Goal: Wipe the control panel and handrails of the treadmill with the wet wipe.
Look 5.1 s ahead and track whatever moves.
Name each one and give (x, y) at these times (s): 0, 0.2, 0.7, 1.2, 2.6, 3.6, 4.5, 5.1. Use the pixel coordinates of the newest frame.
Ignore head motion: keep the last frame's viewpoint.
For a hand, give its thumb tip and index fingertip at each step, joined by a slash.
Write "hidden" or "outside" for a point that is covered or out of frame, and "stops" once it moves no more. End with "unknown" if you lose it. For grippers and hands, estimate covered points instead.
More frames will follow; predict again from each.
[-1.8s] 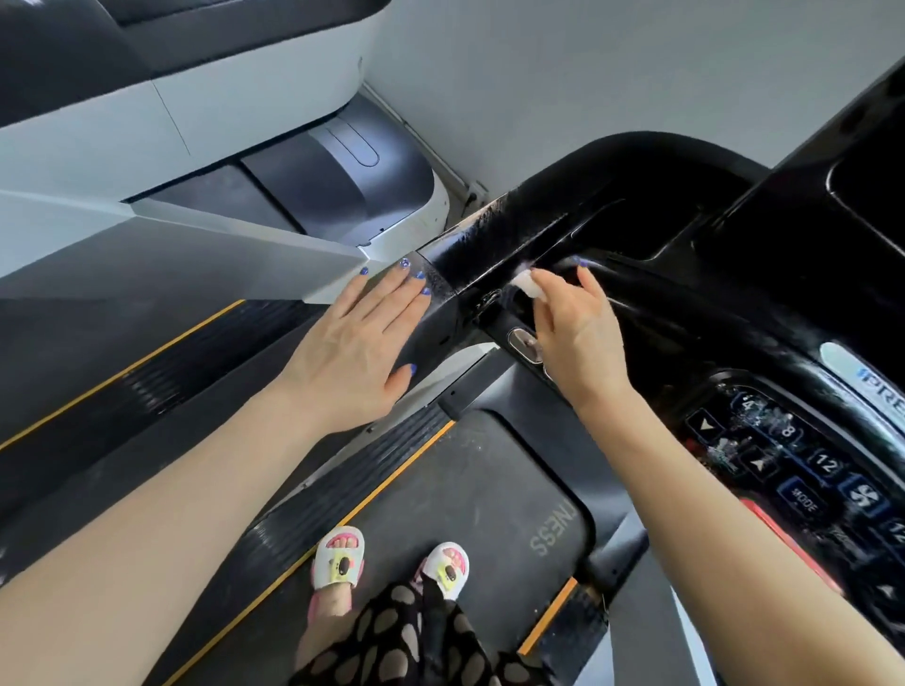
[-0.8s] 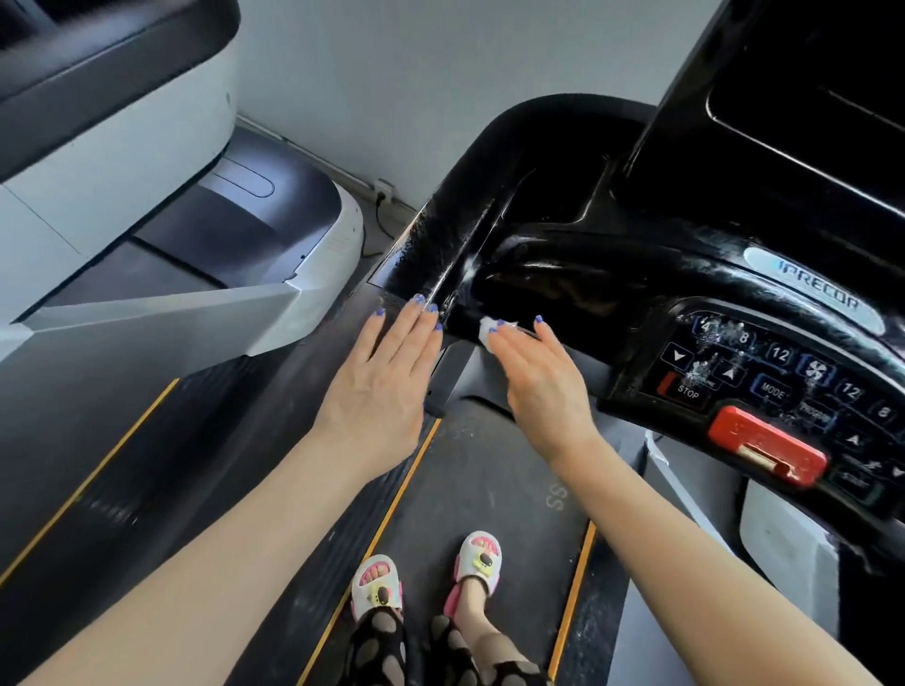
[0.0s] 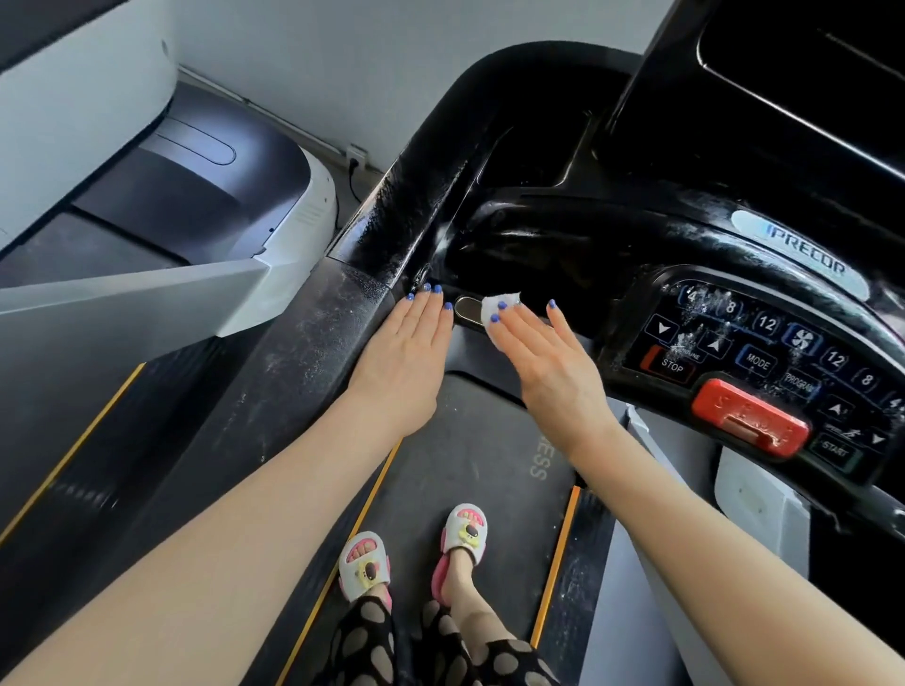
white wet wipe: (498, 307) (525, 310) (525, 304) hidden (571, 322) (610, 355) (607, 370) (646, 354)
left hand: (432, 353)/(444, 287) (434, 353)/(461, 286) (439, 356)/(463, 286) (434, 358)/(463, 286) (462, 367)/(500, 293) (500, 380)/(553, 317) (521, 379)/(577, 314) (523, 382)/(576, 315)
right hand: (538, 350)/(508, 311) (554, 320)/(538, 281) (493, 365)/(513, 313) (509, 378)/(529, 304) (599, 367)/(576, 334) (631, 394)/(609, 375) (619, 378)/(603, 386) (654, 367)/(646, 367)

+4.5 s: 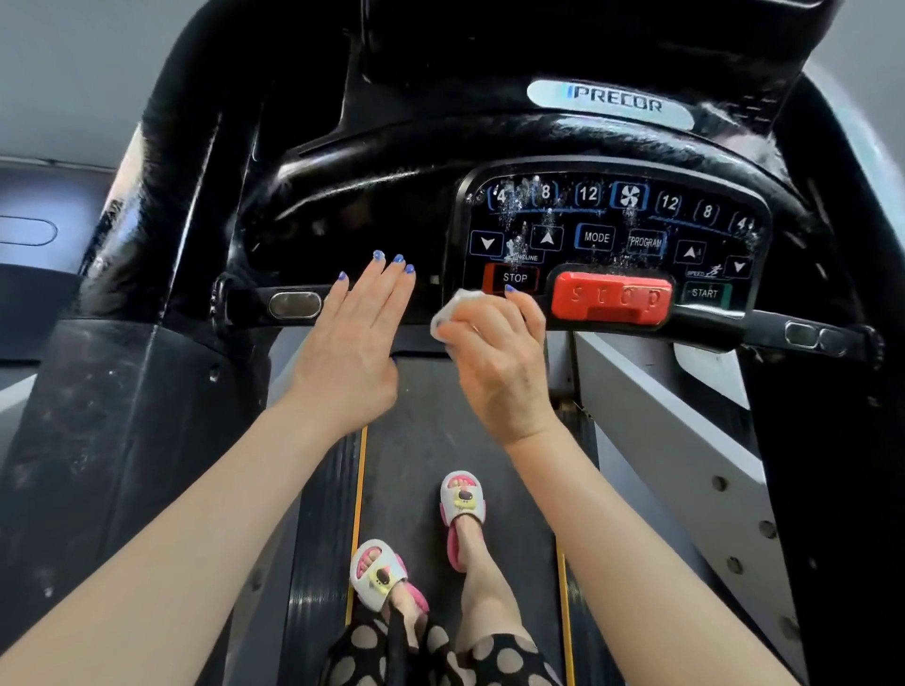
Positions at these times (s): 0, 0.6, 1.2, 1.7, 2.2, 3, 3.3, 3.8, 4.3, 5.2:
white wet wipe: (451, 310) (483, 276) (487, 299) (501, 291) (447, 233) (492, 203) (502, 190) (537, 183) (516, 246) (556, 274)
left hand: (378, 354)/(400, 263) (383, 356)/(401, 264) (381, 358)/(401, 264) (383, 356)/(399, 261) (389, 365)/(401, 267) (405, 365)/(440, 268) (403, 366)/(446, 275) (406, 362)/(455, 277) (406, 361)/(456, 277) (422, 364)/(475, 282)
right hand: (468, 312)/(454, 328) (497, 285)/(486, 291) (498, 298)/(489, 300) (514, 286)/(507, 293) (452, 206)/(443, 205) (508, 197)/(496, 180) (523, 181)/(499, 166) (552, 187)/(543, 181) (535, 256)/(518, 254) (572, 282)/(561, 273)

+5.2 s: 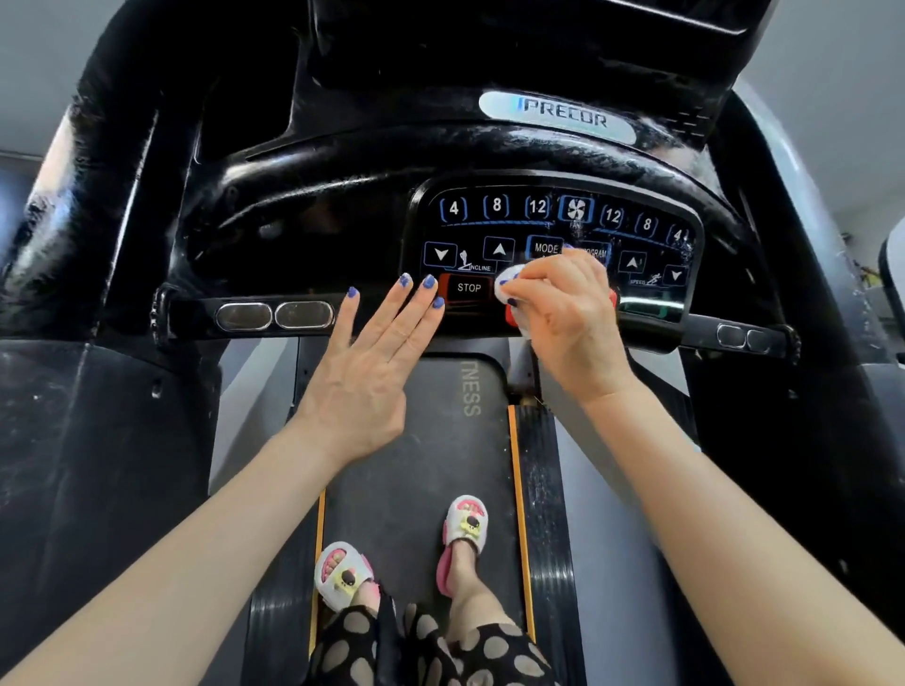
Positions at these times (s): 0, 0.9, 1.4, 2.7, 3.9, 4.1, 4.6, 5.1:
white wet wipe: (509, 284) (550, 311) (557, 291) (513, 271) (507, 197) (513, 244) (525, 271) (551, 220)
left hand: (380, 374)/(431, 293) (407, 377)/(450, 297) (440, 366)/(481, 295) (438, 373)/(477, 297) (446, 334)/(475, 275) (445, 334)/(474, 273) (446, 341)/(472, 273) (450, 340)/(473, 271)
right hand: (524, 292)/(514, 284) (574, 310)/(558, 314) (570, 278)/(563, 291) (527, 265)/(515, 276) (526, 187)/(515, 196) (536, 231)/(524, 241) (545, 271)/(538, 272) (568, 215)/(563, 222)

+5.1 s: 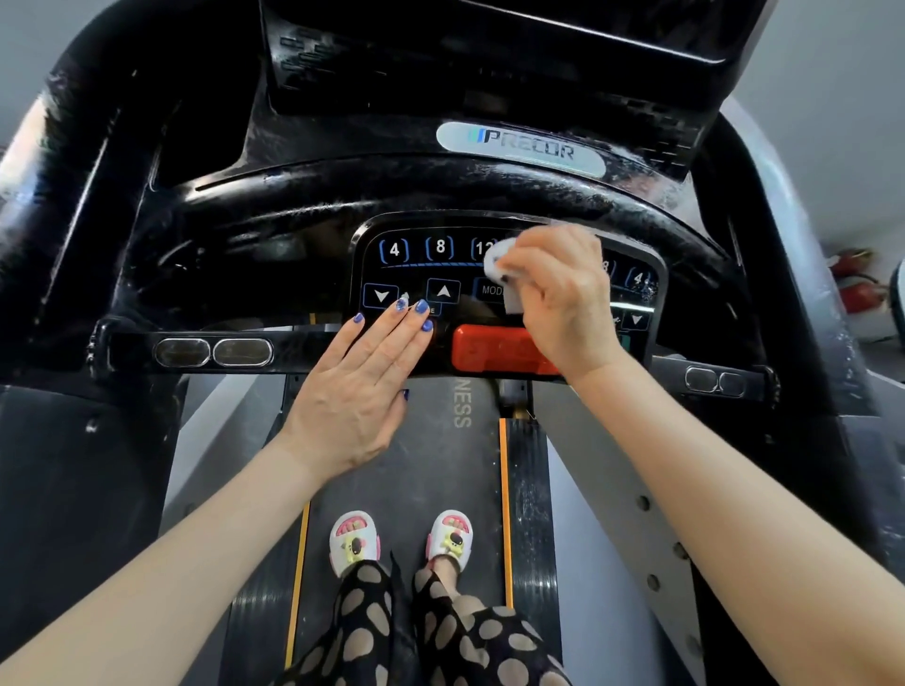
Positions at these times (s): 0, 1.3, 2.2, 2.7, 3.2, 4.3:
white wet wipe: (499, 262) (534, 222) (535, 317) (553, 278) (491, 223) (583, 251)
left hand: (396, 379)/(418, 311) (444, 370)/(449, 300) (446, 372)/(449, 301) (450, 372)/(450, 301) (455, 377)/(457, 305) (490, 376)/(495, 306)
right hand: (518, 257)/(511, 264) (556, 215)/(547, 220) (547, 305)/(543, 314) (563, 275)/(561, 281) (502, 218)/(495, 219) (593, 249)/(589, 255)

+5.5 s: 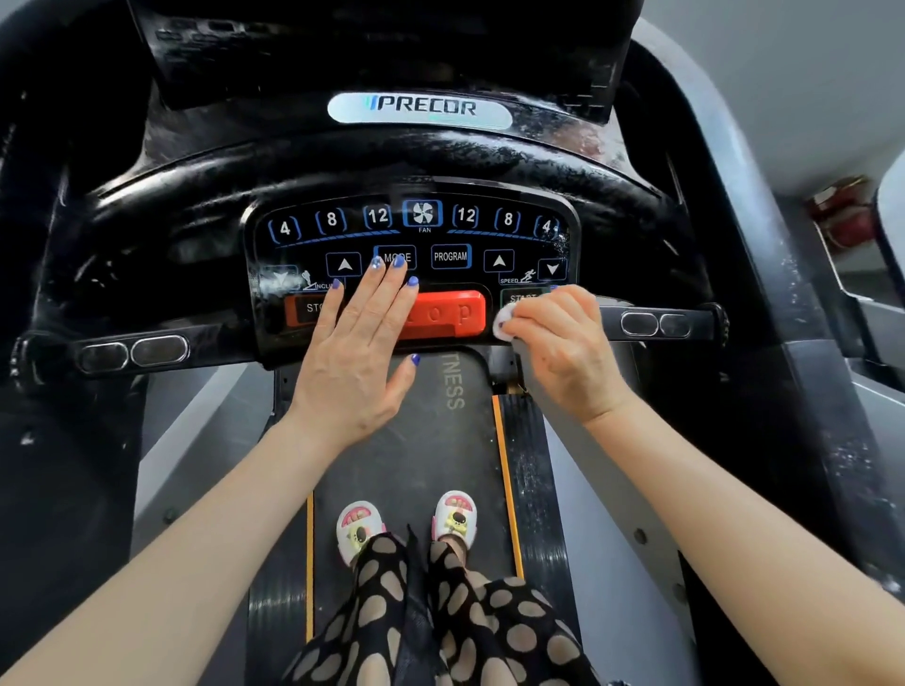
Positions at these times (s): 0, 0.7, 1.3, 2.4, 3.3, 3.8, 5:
white wet wipe: (505, 322) (482, 267) (507, 275) (536, 224) (489, 197) (420, 187) (576, 300)
left hand: (408, 345)/(402, 273) (414, 348)/(403, 272) (458, 342)/(443, 268) (455, 340)/(441, 270) (424, 314)/(419, 247) (417, 315)/(418, 252) (537, 333)/(544, 271)
right hand: (521, 311)/(514, 323) (500, 245)/(492, 271) (521, 254)/(513, 272) (546, 210)/(542, 222) (509, 180)/(504, 193) (433, 170)/(425, 173) (597, 301)/(585, 299)

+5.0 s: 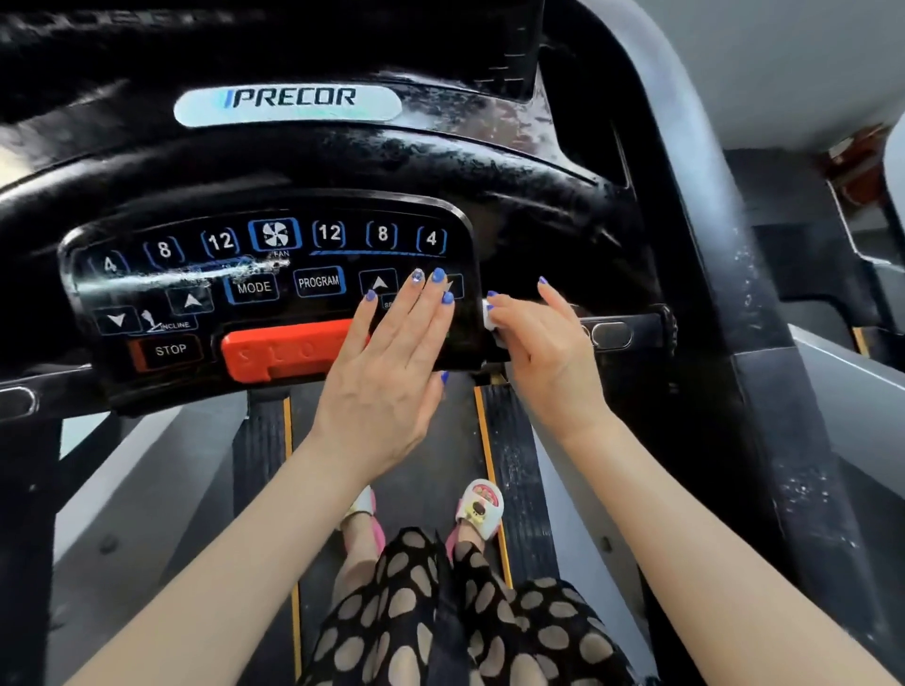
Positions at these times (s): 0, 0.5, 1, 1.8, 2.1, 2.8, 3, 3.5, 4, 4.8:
white wet wipe: (489, 315) (501, 341) (524, 350) (575, 338) (604, 361) (609, 372) (649, 345) (641, 365) (678, 255) (598, 14)
left hand: (436, 360)/(437, 290) (450, 371)/(459, 300) (449, 374)/(462, 300) (502, 391)/(515, 322) (516, 397)/(534, 328) (512, 393)/(538, 325) (509, 393)/(537, 324) (506, 397)/(535, 329) (508, 322)/(539, 269) (523, 128)/(542, 93)
right hand: (512, 316)/(500, 313) (510, 351)/(505, 341) (525, 356)/(528, 348) (599, 333)/(586, 337) (619, 347)/(611, 356) (637, 360)/(625, 373) (685, 333)/(661, 345) (676, 366)/(665, 371) (704, 248)/(673, 262) outside/(617, 4)

